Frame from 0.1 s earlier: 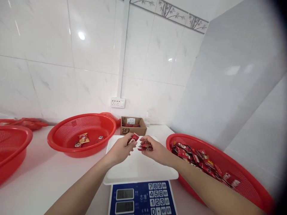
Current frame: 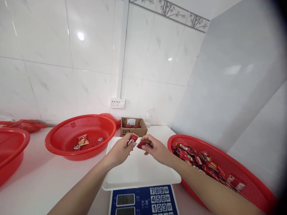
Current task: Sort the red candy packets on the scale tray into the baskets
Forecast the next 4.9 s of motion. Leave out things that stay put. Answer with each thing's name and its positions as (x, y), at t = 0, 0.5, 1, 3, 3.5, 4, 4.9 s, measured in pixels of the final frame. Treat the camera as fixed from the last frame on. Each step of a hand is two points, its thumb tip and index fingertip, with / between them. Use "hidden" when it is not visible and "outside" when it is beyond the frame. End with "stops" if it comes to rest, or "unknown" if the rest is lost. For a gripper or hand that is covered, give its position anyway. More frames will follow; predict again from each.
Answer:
small red candy packet with white label: (133, 139) (130, 143) (126, 138) (138, 148) stops
gold-edged red candy packet: hidden (138, 146) (134, 137) (138, 168) (136, 168) stops
long red candy packet with Chinese characters: (143, 145) (143, 144) (143, 143) hidden hidden hidden (126, 156)
left hand: (137, 142)/(136, 143) (137, 146)/(137, 144) (135, 140)/(134, 138) (137, 179)/(141, 163) (134, 169)/(139, 156) (132, 166)/(136, 153) (130, 162)/(133, 150)
right hand: (140, 147)/(140, 142) (132, 149)/(129, 142) (142, 147)/(137, 136) unknown

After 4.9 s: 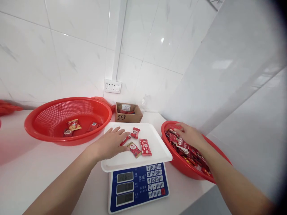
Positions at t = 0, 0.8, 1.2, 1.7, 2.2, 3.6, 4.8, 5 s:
long red candy packet with Chinese characters: (125, 141) hidden hidden hidden (129, 144) (139, 157) (131, 163) (131, 165)
red candy packet with white dots: (145, 147) (136, 145) (143, 148) stops
red candy packet with dark picture: hidden hidden hidden hidden (139, 143) (146, 140) stops
left hand: (130, 146)/(131, 135) (128, 146)/(131, 142) (128, 151)/(129, 146) (124, 153)/(129, 141) (124, 147)/(130, 143) (140, 135)/(136, 159) (132, 133)/(130, 164) (133, 132)/(129, 164)
right hand: (175, 130)/(174, 127) (143, 144)/(139, 140) (136, 130)/(135, 121) (123, 150)/(124, 133) (137, 149)/(128, 139) (137, 161)/(128, 182) (141, 176)/(120, 197) (141, 176)/(118, 198)

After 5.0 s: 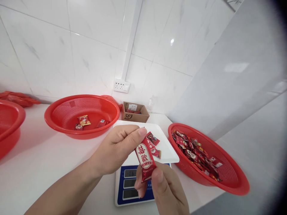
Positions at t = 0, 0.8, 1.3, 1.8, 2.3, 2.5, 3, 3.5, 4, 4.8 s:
long red candy packet with Chinese characters: (145, 158) (143, 159) (148, 145) (148, 147) (152, 148) (151, 147) (146, 142) (146, 144) (146, 144) (146, 146)
left hand: (148, 127)/(144, 156) (146, 128)/(133, 151) (150, 128)/(144, 141) (151, 127)/(143, 144) (142, 123)/(150, 145) (154, 131)/(149, 150) (146, 120)/(143, 141) (149, 125)/(148, 149) (149, 123)/(151, 147) (151, 126)/(153, 148)
right hand: (155, 168)/(131, 187) (155, 167)/(129, 190) (155, 140)/(137, 154) (148, 147)/(142, 157) (154, 153)/(143, 165) (152, 151)/(143, 163) (148, 152)/(139, 168) (150, 155)/(142, 176) (146, 161)/(140, 178) (148, 166)/(140, 181)

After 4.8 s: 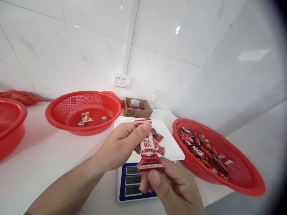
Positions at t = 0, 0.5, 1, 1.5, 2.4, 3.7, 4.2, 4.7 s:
long red candy packet with Chinese characters: (147, 145) (151, 151) (158, 150) (158, 151) (157, 149) (241, 120) (236, 120) (214, 117)
red plastic basket with a few candies: (83, 113) (83, 113) (83, 113) (83, 113) (83, 113) hidden hidden outside
red plastic basket: (10, 125) (10, 125) (10, 125) (10, 125) (10, 125) (10, 125) (10, 125) (84, 110)
left hand: (153, 122)/(154, 146) (160, 136)/(155, 160) (168, 149)/(160, 152) (161, 151)/(162, 152) (160, 145)/(162, 149) unknown
right hand: (148, 168)/(140, 183) (151, 153)/(134, 162) (153, 153)/(157, 176) (179, 162)/(143, 169) (155, 160)/(156, 165) (229, 119)/(228, 116) (233, 118)/(226, 116) (208, 115)/(206, 113)

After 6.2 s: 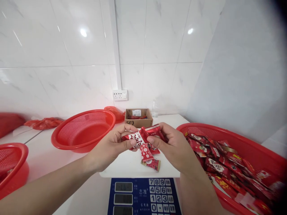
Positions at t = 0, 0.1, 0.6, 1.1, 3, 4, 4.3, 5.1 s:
small red candy packet with white label: (134, 139) (132, 141) (121, 136) hidden (98, 135) stops
gold-edged red candy packet: (152, 164) (152, 164) (152, 164) (152, 164) (152, 164) (146, 138) (144, 142) (148, 135)
long red candy packet with Chinese characters: (152, 132) (153, 139) (155, 135) (156, 129) (162, 125) hidden hidden hidden
red candy packet with dark picture: (154, 149) (154, 149) (154, 149) (154, 149) hidden (138, 128) (135, 137) (125, 131)
left hand: (139, 140)/(137, 133) (140, 143)/(139, 136) (127, 132)/(125, 140) (103, 131)/(102, 125) unknown
right hand: (146, 135)/(147, 135) (145, 138)/(148, 138) (146, 135)/(147, 136) (153, 129)/(149, 130) (159, 125)/(156, 115) (151, 128)/(149, 135) (143, 134)/(147, 147) (147, 131)/(149, 141)

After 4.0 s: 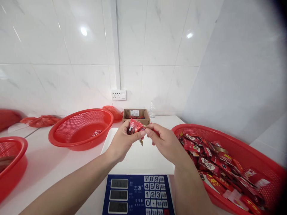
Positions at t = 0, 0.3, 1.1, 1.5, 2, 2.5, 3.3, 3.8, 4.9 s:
gold-edged red candy packet: (142, 136) (140, 140) (141, 131) (140, 130) (138, 132) (135, 138) (127, 134) hidden hidden
long red candy packet with Chinese characters: hidden hidden hidden hidden hidden hidden (142, 144) (134, 137) hidden
red candy packet with dark picture: (135, 127) (131, 134) (117, 125) (108, 128) (122, 143) (114, 132) (114, 132) (122, 134) hidden
left hand: (144, 130)/(139, 126) (143, 139)/(137, 126) (126, 126)/(128, 127) (113, 123)/(121, 124) (128, 151)/(125, 148) (125, 134)/(123, 122) (131, 137)/(129, 124) (137, 139)/(139, 140) (107, 128)/(107, 119)
right hand: (147, 126)/(145, 133) (139, 132)/(143, 144) (143, 129)/(145, 138) (142, 127)/(144, 137) (137, 130)/(140, 140) (136, 135)/(139, 145) (136, 132)/(135, 139) (135, 130)/(129, 125) (170, 148)/(165, 136)

